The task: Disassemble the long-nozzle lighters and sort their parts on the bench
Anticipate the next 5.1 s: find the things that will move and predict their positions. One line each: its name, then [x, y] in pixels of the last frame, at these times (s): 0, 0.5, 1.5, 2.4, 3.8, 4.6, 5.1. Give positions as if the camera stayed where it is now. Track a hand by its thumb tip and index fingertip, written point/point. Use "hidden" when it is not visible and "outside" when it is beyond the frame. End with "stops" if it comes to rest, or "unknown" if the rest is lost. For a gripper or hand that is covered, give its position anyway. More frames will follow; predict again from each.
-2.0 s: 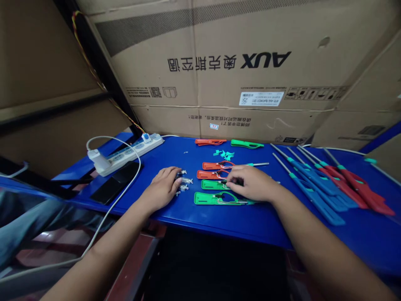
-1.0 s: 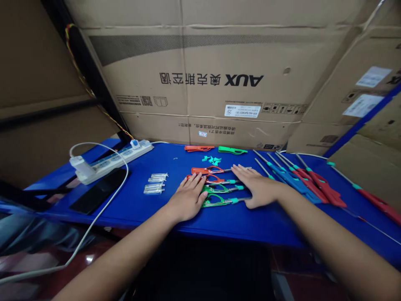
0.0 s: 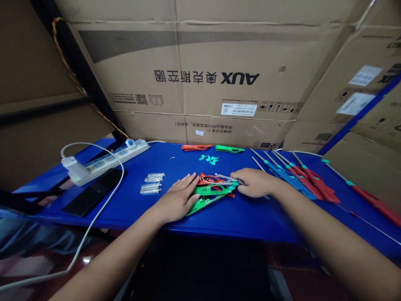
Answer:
green lighter shell half: [210, 191] [181, 189] stops
orange-red lighter shell half: [211, 183] [223, 195] [194, 180] stops
orange-red lighter shell half: [209, 178] [206, 180] [204, 171] [210, 172] [193, 167] stops
bunch of metal nozzles with wires: [238, 182] [238, 181] [242, 170] [238, 175] [253, 175] [249, 165] [245, 174]
left hand: [200, 194]/[199, 176] [195, 205]/[195, 205] [193, 195]/[194, 195] [205, 177]/[207, 171] [190, 181]/[187, 177] stops
right hand: [240, 187]/[239, 188] [245, 189]/[243, 188] [247, 177]/[247, 175] [243, 179]/[240, 180] [256, 182]/[260, 179] [250, 169]/[249, 170] [248, 178]/[241, 174]

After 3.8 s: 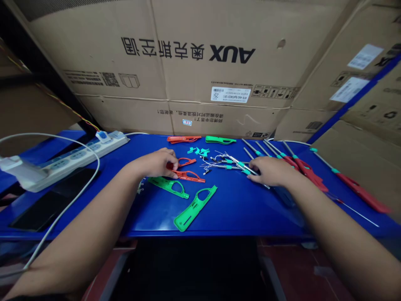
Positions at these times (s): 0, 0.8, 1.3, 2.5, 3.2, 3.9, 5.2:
green lighter shell half: [195, 208] [195, 208] [195, 208] [199, 207] [211, 206] [218, 203] [218, 203]
orange-red lighter shell half: [179, 163] [176, 163] [175, 163] [174, 170] [178, 163] [185, 140] [221, 140]
orange-red lighter cover stack: [184, 139] [184, 139] [184, 139] [184, 139] [184, 139] [188, 140] [222, 140]
bunch of metal nozzles with wires: [244, 167] [241, 158] [236, 167] stops
left hand: [176, 178]/[173, 173] [175, 177]/[170, 172] [175, 177]/[171, 172] [174, 178]/[177, 164] [181, 162]/[181, 164] [178, 147]/[178, 138] [213, 145]/[214, 140]
right hand: [248, 175]/[251, 172] [241, 163]/[241, 163] [239, 172]/[232, 168] [218, 193]/[206, 189] [219, 211]/[216, 206] [220, 142]/[219, 145] [222, 145]/[220, 137]

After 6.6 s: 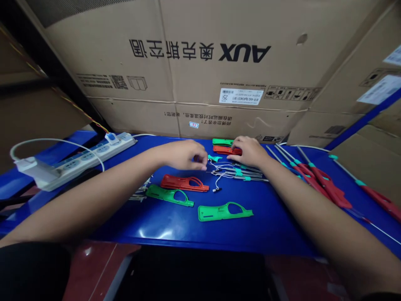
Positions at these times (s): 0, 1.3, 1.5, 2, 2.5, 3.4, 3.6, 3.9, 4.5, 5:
green lighter shell half: [224, 212] [188, 212] [189, 215] [181, 172] [198, 138] [199, 138] [185, 136] [199, 142] stops
orange-red lighter shell half: [184, 183] [182, 184] [179, 183] [212, 149] [226, 144] [220, 146] [199, 141] [186, 146] [209, 148] [196, 147]
left hand: [205, 170]/[203, 170] [169, 227]/[180, 205] [173, 226]/[183, 211] [171, 177]/[175, 170] [192, 145]/[192, 140] [193, 143]/[196, 139] [188, 128]/[189, 129] [182, 138]/[184, 138] [194, 148]/[196, 147] [201, 156]/[204, 154]
right hand: [229, 157]/[233, 153] [186, 190]/[188, 179] [182, 193]/[185, 182] [218, 157]/[215, 152] [233, 149]/[231, 145] [224, 150]/[223, 146] [204, 147]/[204, 144] [191, 151]/[193, 147] [226, 155]/[225, 153] [212, 160]/[207, 160]

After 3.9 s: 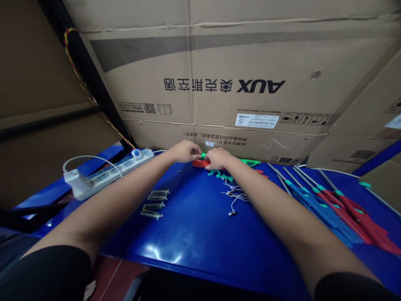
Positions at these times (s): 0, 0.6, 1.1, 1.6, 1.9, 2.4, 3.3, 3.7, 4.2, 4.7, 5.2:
orange-red lighter shell half: [202, 164] [224, 167] [211, 165] stops
bunch of metal nozzles with wires: [241, 193] [241, 193] [241, 193] [257, 199] [258, 218] [263, 230] [265, 230] [265, 231] [260, 231] [261, 237] [247, 235]
left hand: [199, 156]/[200, 155] [210, 166]/[211, 165] [216, 174]/[218, 172] [224, 175]/[224, 172] [193, 169]/[196, 165] [256, 265]/[251, 226] [278, 254]/[261, 217] [269, 238]/[256, 209] [246, 243]/[246, 215] [188, 207]/[185, 191] [178, 161]/[177, 161]
right hand: [207, 168]/[208, 164] [241, 174]/[240, 172] [227, 180]/[222, 179] [265, 215]/[254, 197] [268, 232]/[253, 210] [277, 249]/[272, 215] [310, 219]/[284, 200] [273, 251]/[261, 215] [274, 237]/[261, 221] [262, 241]/[250, 222] [206, 192]/[203, 189]

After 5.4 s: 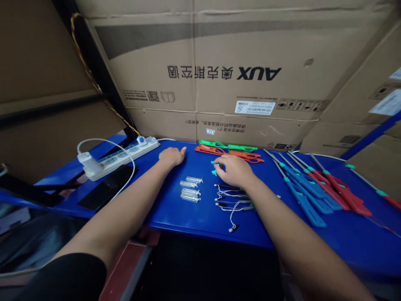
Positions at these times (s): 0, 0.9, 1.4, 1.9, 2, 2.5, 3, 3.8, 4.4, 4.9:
clear gas tank: [194, 180] [195, 181] [196, 177] [196, 172] [196, 172] [201, 165] [205, 163] [191, 177] [194, 166] [193, 165]
clear gas tank: [189, 185] [189, 185] [189, 185] [189, 185] [189, 185] [189, 185] [189, 185] [190, 184] [199, 166] [201, 163]
left hand: [186, 149]/[177, 156] [208, 166]/[200, 172] [200, 180]/[199, 178] [200, 180]/[198, 177] [201, 178]/[199, 175] [207, 167]/[205, 167] [209, 165]/[206, 170] [192, 188]/[194, 184] [202, 171]/[203, 168] [204, 164]/[207, 163]
right hand: [216, 167]/[213, 166] [208, 183]/[206, 181] [203, 180]/[203, 182] [205, 177]/[207, 179] [206, 174]/[207, 179] [210, 162]/[211, 171] [212, 161]/[212, 169] [222, 156]/[218, 159] [208, 164]/[209, 173] [212, 157]/[213, 166]

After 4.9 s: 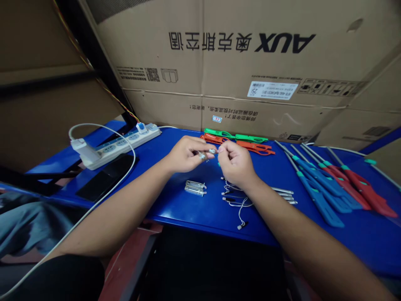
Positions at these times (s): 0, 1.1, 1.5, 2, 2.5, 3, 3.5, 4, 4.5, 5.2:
clear gas tank: [200, 156] [181, 157] [181, 158] [180, 158] hidden hidden hidden hidden [178, 157] hidden
clear gas tank: [209, 152] [184, 153] [184, 154] [183, 155] hidden hidden hidden hidden [181, 153] hidden
clear gas tank: [195, 185] [195, 185] [195, 185] [195, 185] [194, 188] [200, 164] [204, 150] [205, 146] [180, 140] [181, 155]
left hand: [213, 153]/[215, 153] [181, 160]/[182, 157] [181, 160]/[182, 155] [182, 161]/[185, 154] [196, 183]/[195, 176] [206, 172]/[198, 171] [209, 157]/[205, 155] [213, 152]/[212, 152] [186, 144]/[187, 143] [182, 163]/[181, 155]
right hand: [221, 146]/[221, 156] [197, 147]/[194, 146] [196, 150]/[201, 152] [208, 181]/[207, 182] [209, 182]/[207, 185] [207, 161]/[208, 163] [208, 145]/[207, 155] [209, 146]/[213, 152] [207, 154]/[210, 157] [207, 201]/[203, 190]

